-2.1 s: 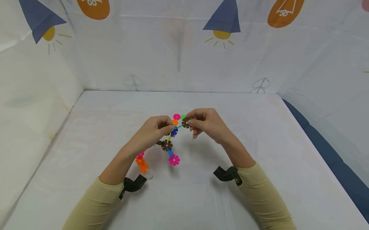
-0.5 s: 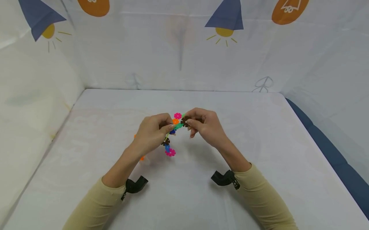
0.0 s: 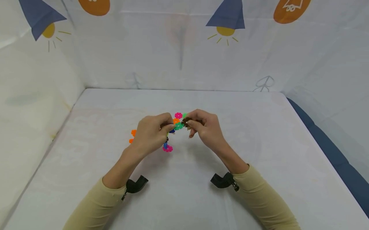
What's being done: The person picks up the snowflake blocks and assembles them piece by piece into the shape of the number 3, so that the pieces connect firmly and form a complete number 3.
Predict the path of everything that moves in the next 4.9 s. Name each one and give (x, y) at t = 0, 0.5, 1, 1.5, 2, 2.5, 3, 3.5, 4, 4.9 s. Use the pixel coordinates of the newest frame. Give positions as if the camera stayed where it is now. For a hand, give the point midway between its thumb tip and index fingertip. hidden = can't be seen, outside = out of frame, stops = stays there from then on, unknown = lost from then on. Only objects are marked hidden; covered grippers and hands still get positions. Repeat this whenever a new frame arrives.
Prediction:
multicolored snowflake block chain: (165, 139) (165, 139) (165, 138) (160, 139) (155, 135) (152, 132) (153, 136) (156, 136) (157, 136) (159, 140)
brown snowflake block: (186, 122) (185, 123) (184, 120) (176, 118) (170, 113) (159, 105) (159, 106) (160, 107) (159, 107) (162, 110)
red snowflake block: hidden hidden hidden hidden (166, 128) (166, 128) (169, 130) (172, 131) (175, 132) (181, 111)
left hand: (173, 129) (173, 130) (172, 126) (175, 122) (166, 114) (154, 105) (155, 106) (157, 107) (155, 106) (159, 111)
right hand: (186, 122) (185, 123) (184, 120) (176, 120) (176, 118) (168, 131) (166, 138) (167, 138) (174, 141) (179, 111)

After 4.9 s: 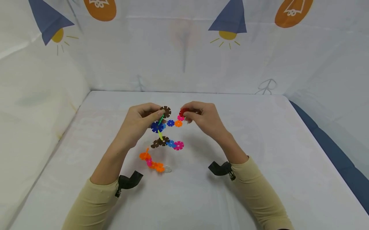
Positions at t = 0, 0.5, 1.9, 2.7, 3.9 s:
multicolored snowflake block chain: (163, 141) (165, 138) (167, 146) (160, 149) (159, 150)
brown snowflake block: (165, 112) (165, 109) (171, 115) (170, 119) (170, 121)
red snowflake block: (184, 112) (182, 112) (181, 113) (178, 118) (177, 120)
left hand: (162, 112) (162, 110) (169, 116) (169, 118) (168, 120)
right hand: (182, 113) (182, 113) (181, 115) (179, 119) (178, 121)

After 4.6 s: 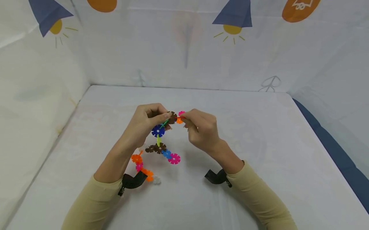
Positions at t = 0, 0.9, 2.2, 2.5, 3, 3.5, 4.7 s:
brown snowflake block: (172, 118) (172, 122) (176, 125) (176, 128) (176, 129) (175, 126) (172, 128)
red snowflake block: (179, 117) (180, 122) (183, 128) (183, 130) (182, 131) (182, 129) (182, 132)
left hand: (169, 117) (172, 119) (176, 124) (177, 126) (177, 126) (176, 125) (170, 125)
right hand: (181, 118) (186, 123) (188, 125) (188, 128) (188, 128) (187, 127) (182, 131)

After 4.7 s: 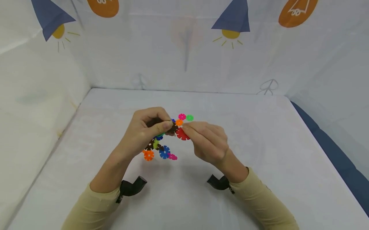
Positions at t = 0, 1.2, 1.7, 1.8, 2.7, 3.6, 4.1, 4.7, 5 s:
multicolored snowflake block chain: (157, 146) (163, 147) (163, 149) (163, 148) (175, 152) (169, 147) (169, 144) (172, 149) (176, 152)
brown snowflake block: (172, 129) (177, 130) (176, 130) (176, 128) (175, 123) (165, 116) (164, 115) (169, 117) (171, 119)
red snowflake block: (182, 134) (184, 134) (183, 133) (183, 130) (184, 117) (173, 113) (173, 111) (177, 112) (181, 114)
left hand: (171, 127) (177, 128) (177, 127) (177, 126) (178, 119) (176, 116) (173, 113) (176, 115) (180, 118)
right hand: (182, 132) (186, 129) (184, 129) (184, 128) (184, 117) (182, 111) (188, 115) (187, 120) (189, 124)

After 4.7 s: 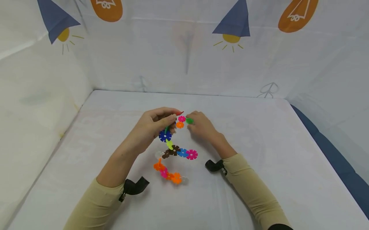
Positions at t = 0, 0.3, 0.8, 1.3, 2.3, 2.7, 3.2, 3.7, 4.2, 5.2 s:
light green snowflake block: (190, 121) (191, 124) (190, 128) (191, 121) (197, 107) (197, 106) (194, 108) (191, 109) (189, 110) (198, 107)
right hand: (188, 123) (190, 126) (190, 128) (190, 123) (193, 106) (192, 106) (189, 108) (187, 109) stops

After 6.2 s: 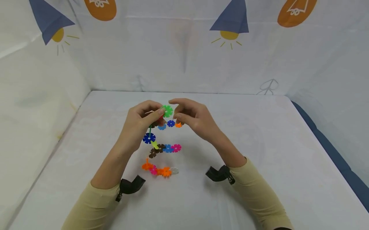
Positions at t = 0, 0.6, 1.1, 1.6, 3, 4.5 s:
multicolored snowflake block chain: (160, 148) (161, 138) (163, 135) (165, 135) (169, 138) (178, 154)
brown snowflake block: (152, 124) (140, 115) (137, 115) (142, 116) (147, 119) (161, 129)
red snowflake block: (160, 119) (145, 108) (141, 107) (145, 109) (151, 113) (167, 123)
light green snowflake block: (167, 111) (150, 99) (144, 99) (147, 100) (154, 104) (171, 114)
orange snowflake block: (179, 125) (179, 125) hidden hidden hidden (187, 109)
left hand: (163, 111) (145, 98) (139, 96) (142, 99) (150, 101) (169, 114)
right hand: (172, 109) (177, 122) (178, 127) (179, 132) (183, 129) (188, 109)

